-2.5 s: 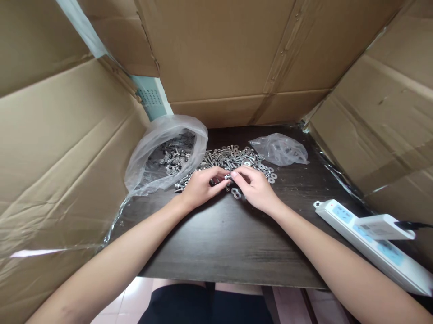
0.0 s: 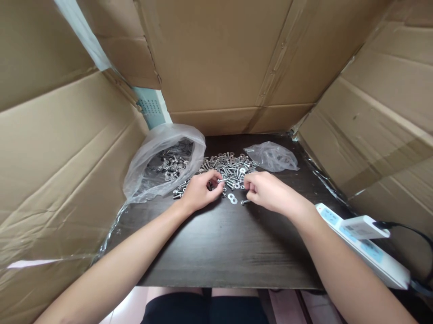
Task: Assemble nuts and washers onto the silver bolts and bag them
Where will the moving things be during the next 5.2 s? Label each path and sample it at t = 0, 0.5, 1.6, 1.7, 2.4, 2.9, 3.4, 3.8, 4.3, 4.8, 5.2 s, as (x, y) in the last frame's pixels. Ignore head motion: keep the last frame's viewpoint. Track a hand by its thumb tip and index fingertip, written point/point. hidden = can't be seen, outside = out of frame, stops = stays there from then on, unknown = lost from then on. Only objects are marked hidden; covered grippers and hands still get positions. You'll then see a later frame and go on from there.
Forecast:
silver bolt: (221, 181) (224, 186) (226, 184) (226, 184) (226, 183) (228, 186) (230, 187) (231, 189) (229, 188) (229, 190) (229, 185)
small silver nut: (246, 186) (236, 183) (229, 183) (230, 184) (230, 183) (231, 185) (234, 186) (235, 188) (231, 187) (231, 190) (231, 185)
left hand: (223, 184)/(222, 182) (226, 189)/(226, 187) (226, 188)/(226, 188) (226, 187)/(226, 187) (228, 189)/(228, 183) (229, 190)/(228, 184) (231, 194)/(229, 187) (233, 195)/(231, 188) (231, 193)/(230, 186) (232, 194)/(227, 189) (229, 191)/(227, 185)
right hand: (254, 192)/(249, 195) (237, 187)/(235, 181) (231, 182)/(229, 184) (231, 185)/(228, 184) (231, 185)/(227, 182) (231, 186)/(229, 183) (236, 177)/(238, 194) (238, 176)/(238, 190) (233, 186)/(230, 186) (232, 193)/(231, 190) (234, 186)/(230, 188)

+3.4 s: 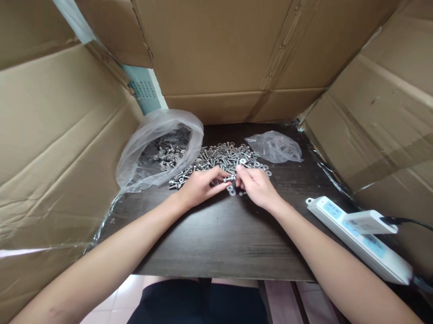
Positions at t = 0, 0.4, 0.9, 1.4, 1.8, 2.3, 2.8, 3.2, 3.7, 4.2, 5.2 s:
left hand: (230, 185)/(228, 178) (231, 187)/(230, 179) (229, 184)/(229, 177) (231, 185)/(225, 180) (228, 182)/(226, 176) (228, 183)/(227, 180) (227, 183)/(226, 179) (228, 184)/(226, 180) (228, 184)/(224, 181) (229, 180)/(225, 177) (227, 177)/(224, 173)
right hand: (235, 167)/(238, 185) (238, 166)/(237, 181) (232, 177)/(229, 177) (231, 184)/(230, 181) (233, 177)/(229, 179) (229, 180)/(228, 177) (230, 182)/(230, 171) (232, 184)/(230, 169) (233, 183)/(223, 172) (235, 184)/(221, 172) (231, 178)/(226, 174)

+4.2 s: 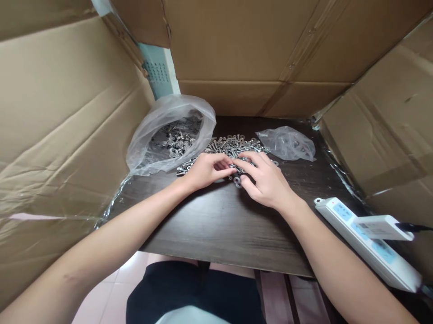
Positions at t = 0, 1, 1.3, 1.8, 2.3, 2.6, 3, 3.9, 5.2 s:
right hand: (243, 175)/(229, 162) (238, 169)/(234, 165) (234, 167)/(232, 168) (238, 167)/(237, 164) (237, 166)/(240, 163) (239, 165)/(241, 162) (238, 167)/(239, 164) (241, 167)/(239, 167) (242, 170)/(240, 165)

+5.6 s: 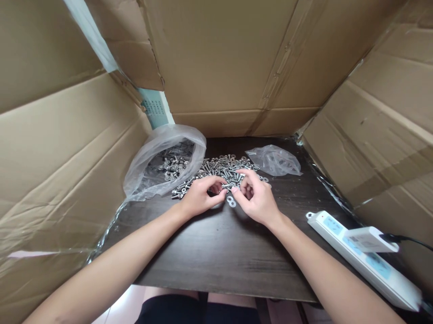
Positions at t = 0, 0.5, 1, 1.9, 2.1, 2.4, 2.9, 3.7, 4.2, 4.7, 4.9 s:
right hand: (234, 189)/(233, 175) (233, 192)/(231, 170) (232, 192)/(228, 186) (232, 195)/(228, 192) (230, 193)/(228, 191) (232, 193)/(227, 188) (239, 205)/(248, 219) (227, 190)/(227, 196) (227, 191)/(232, 203) stops

